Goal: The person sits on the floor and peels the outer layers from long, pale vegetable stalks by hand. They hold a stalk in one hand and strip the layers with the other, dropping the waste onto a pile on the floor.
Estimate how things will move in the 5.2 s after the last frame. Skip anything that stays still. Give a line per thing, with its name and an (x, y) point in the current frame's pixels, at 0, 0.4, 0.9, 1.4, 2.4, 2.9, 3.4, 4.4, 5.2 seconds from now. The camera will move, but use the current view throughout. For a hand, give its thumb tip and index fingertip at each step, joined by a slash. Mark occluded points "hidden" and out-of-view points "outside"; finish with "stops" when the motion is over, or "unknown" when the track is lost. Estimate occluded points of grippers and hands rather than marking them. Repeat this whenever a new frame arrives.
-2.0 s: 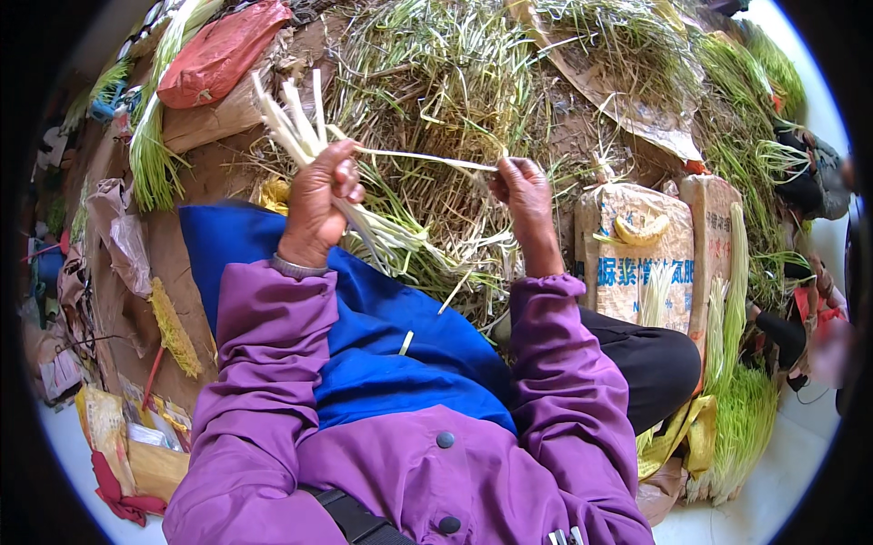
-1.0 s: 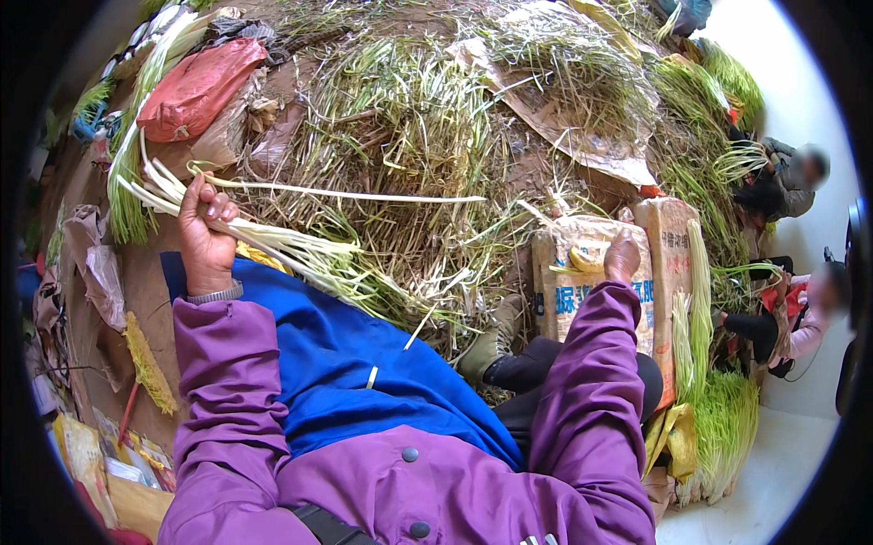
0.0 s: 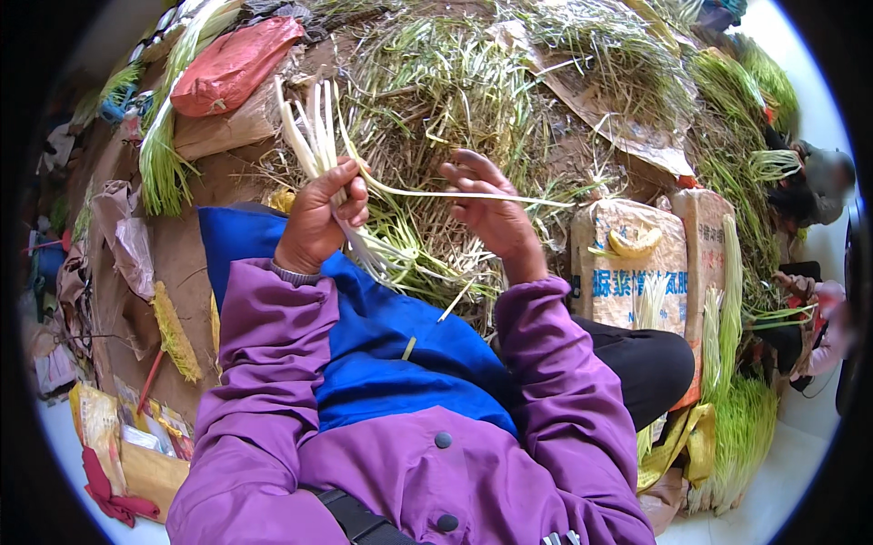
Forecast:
bunch of peeled pale stalks: (338, 207) (365, 206) (379, 208) (349, 197) (369, 184) (372, 202) (378, 201) (386, 208) (318, 183)
long pale vegetable stalk: (443, 195) (471, 185) (417, 180) hidden hidden hidden hidden hidden hidden
long pale vegetable stalk: hidden hidden hidden hidden (506, 190) (559, 174) (465, 204) (429, 190) (396, 151)
left hand: (349, 163)/(366, 167) (389, 174)/(403, 185) (392, 168)/(418, 171) (345, 147)/(376, 144) (386, 158)/(403, 166) (403, 172)/(415, 175) (413, 174)/(417, 178) (418, 177)/(419, 178) (302, 125)/(300, 138)
right hand: (468, 180)/(456, 157) (518, 150)/(490, 148) (396, 244)/(411, 269) (417, 246)/(411, 258) (503, 208)/(503, 213) (558, 173)/(555, 175) (460, 221)/(463, 222) (442, 189)/(436, 189) (563, 255)/(568, 263)

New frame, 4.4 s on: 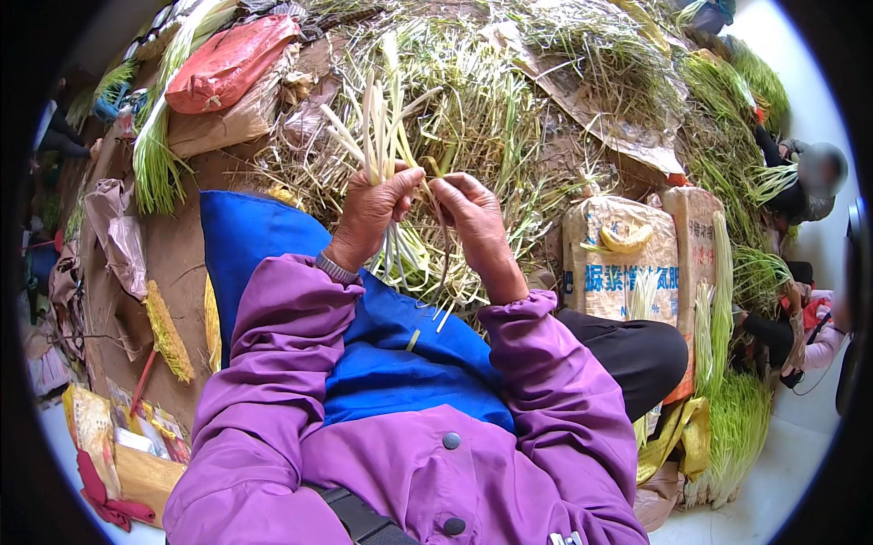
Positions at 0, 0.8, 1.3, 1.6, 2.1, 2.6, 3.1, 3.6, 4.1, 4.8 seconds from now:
bunch of peeled pale stalks: (383, 202) (316, 178) (356, 190) (367, 192) (370, 195) (393, 202) (349, 188) (348, 181) (360, 184) (343, 193)
long pale vegetable stalk: (426, 184) (393, 146) (417, 185) (422, 192) (414, 192) (425, 184) (407, 167) (407, 175) (408, 184) (430, 161)
left hand: (415, 171)/(416, 172) (301, 120)/(299, 133) (380, 152)/(389, 157) (399, 161)/(399, 169) (402, 170)/(394, 177) (425, 191)/(426, 192) (360, 148)/(364, 154) (364, 142)/(369, 144) (385, 154)/(392, 158) (350, 146)/(357, 151)
right hand: (438, 183)/(432, 183) (554, 250)/(559, 258) (427, 192)/(417, 201) (429, 207)/(429, 206) (424, 208)/(429, 205) (435, 173)/(428, 172) (526, 177)/(521, 179) (466, 190)/(471, 178) (415, 205)/(414, 210) (570, 169)/(563, 167)

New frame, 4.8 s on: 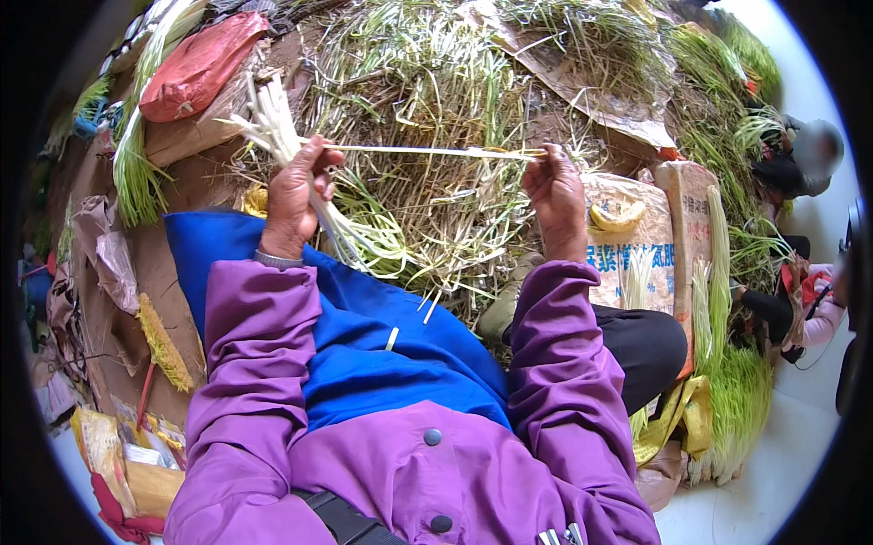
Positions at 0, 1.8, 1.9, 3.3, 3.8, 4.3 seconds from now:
bunch of peeled pale stalks: (312, 191) (315, 196) (313, 195) (336, 193) (361, 201) (322, 184)
long pale vegetable stalk: (402, 150) (402, 153) (402, 154) (392, 157) (420, 179) hidden
left hand: (316, 141)/(324, 146) (309, 141)/(323, 144) (306, 140)/(319, 143) (341, 145)/(352, 153) (364, 152)/(393, 157) (315, 130)/(350, 125)
right hand: (555, 149)/(548, 147) (476, 193)/(472, 192) (483, 191)/(479, 192) (422, 205)/(415, 196) (413, 209)/(413, 222) (438, 167)/(444, 170)

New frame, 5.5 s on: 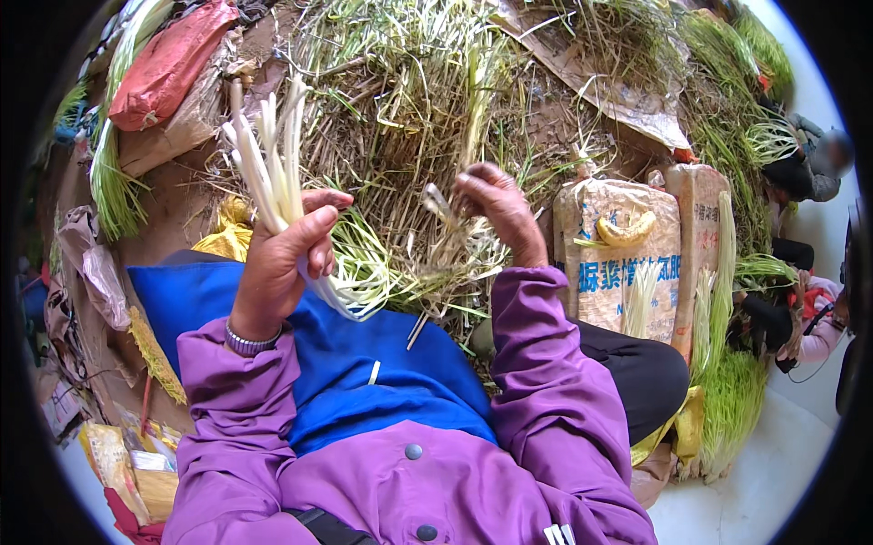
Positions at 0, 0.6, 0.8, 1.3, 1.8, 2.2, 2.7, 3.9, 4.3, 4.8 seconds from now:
bunch of peeled pale stalks: (297, 252) (305, 249) (301, 256) (325, 269) (326, 261) (295, 246) (317, 253) (333, 255) (265, 230) (304, 256)
long pale vegetable stalk: (467, 170) (341, 243) (335, 239) (368, 247) (366, 242) (345, 236) (360, 247) (369, 242) (366, 186) (364, 234)
left hand: (326, 206)/(344, 198) (324, 197)/(334, 208) (329, 213)/(340, 219) (361, 242)/(365, 258) (364, 231)/(369, 242) (296, 191)/(311, 198) (338, 213)/(358, 223) (354, 213)/(363, 222) (252, 177)/(262, 191) (327, 217)/(342, 221)
right hand: (460, 178)/(460, 181) (364, 309)/(374, 293) (368, 293)/(371, 276) (388, 224)/(376, 216) (390, 219)/(381, 222) (489, 236)/(470, 231) (376, 260)/(371, 256) (421, 209)/(417, 213) (576, 191)/(570, 189) (389, 252)/(386, 241)

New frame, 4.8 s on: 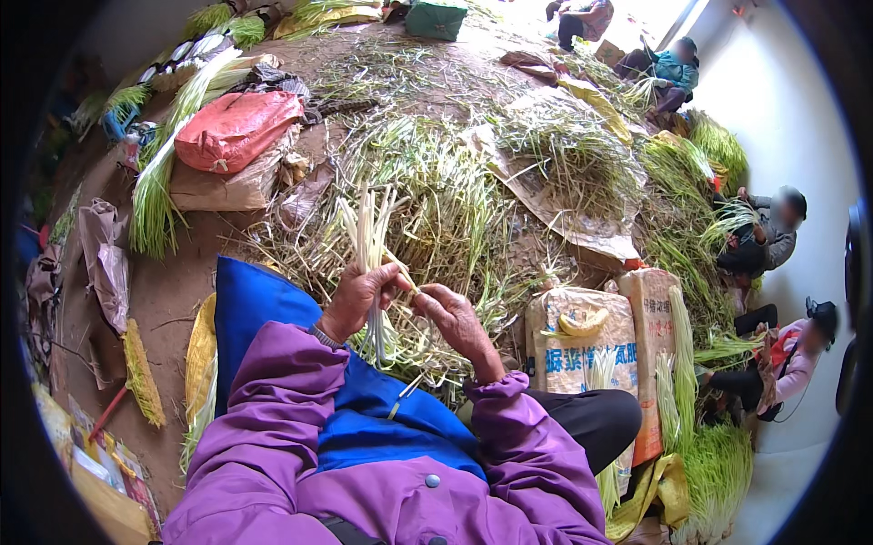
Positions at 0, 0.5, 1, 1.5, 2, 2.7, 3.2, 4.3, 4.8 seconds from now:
bunch of peeled pale stalks: (371, 286) (378, 291) (372, 288) (371, 288) (371, 286) (383, 294) (379, 291) (381, 284) (395, 287)
long pale vegetable stalk: (409, 282) (413, 285) (426, 282) (406, 294) (416, 283) (416, 285) (413, 289) (417, 290) (425, 293)
left hand: (393, 264)/(400, 269) (403, 275)/(408, 281) (397, 266)/(399, 274) (398, 268)/(400, 276) (399, 268)/(403, 273) (412, 282)/(409, 283) (405, 274)/(405, 277) (407, 275)/(407, 281) (415, 285)/(414, 288)

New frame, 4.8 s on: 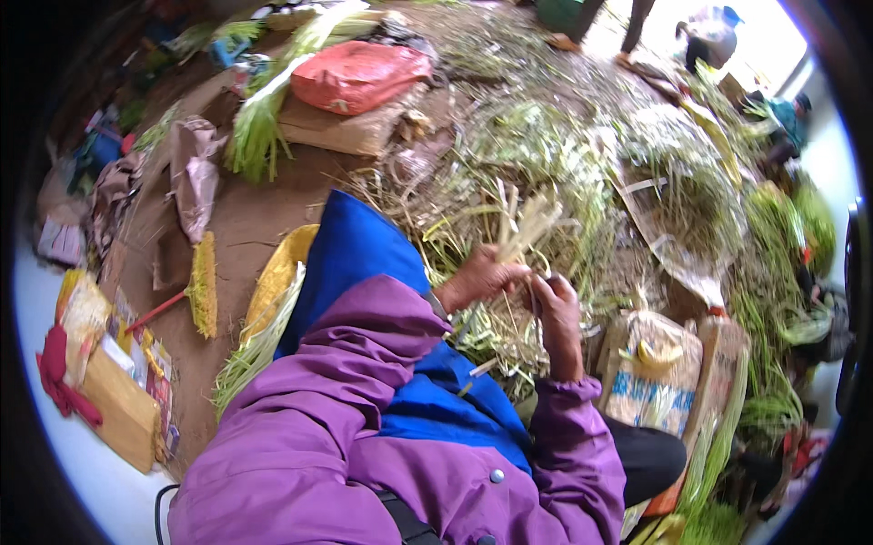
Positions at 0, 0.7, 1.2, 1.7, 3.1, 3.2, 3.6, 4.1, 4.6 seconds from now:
bunch of peeled pale stalks: (505, 266) (482, 269) (448, 252) (405, 236) (468, 296) (468, 294) (475, 295) (486, 325) (446, 288)
long pale vegetable stalk: (532, 279) (525, 278) (527, 250) (527, 233) (572, 287) (591, 296) (510, 281) (501, 374) (493, 337)
left hand: (526, 269)/(522, 272) (511, 253)/(512, 262) (470, 214)/(475, 221) (412, 185)/(418, 192) (498, 279)/(504, 297) (497, 273)/(507, 291) (510, 273)/(523, 281) (511, 299)/(527, 334) (463, 240)/(488, 266)
right hand: (535, 276)/(533, 281) (549, 278)/(550, 276) (621, 286)/(619, 289) (669, 297)/(669, 297) (621, 261)/(598, 256) (605, 271)/(588, 274) (500, 320)/(504, 323) (521, 321)/(516, 295) (697, 325)/(692, 307)

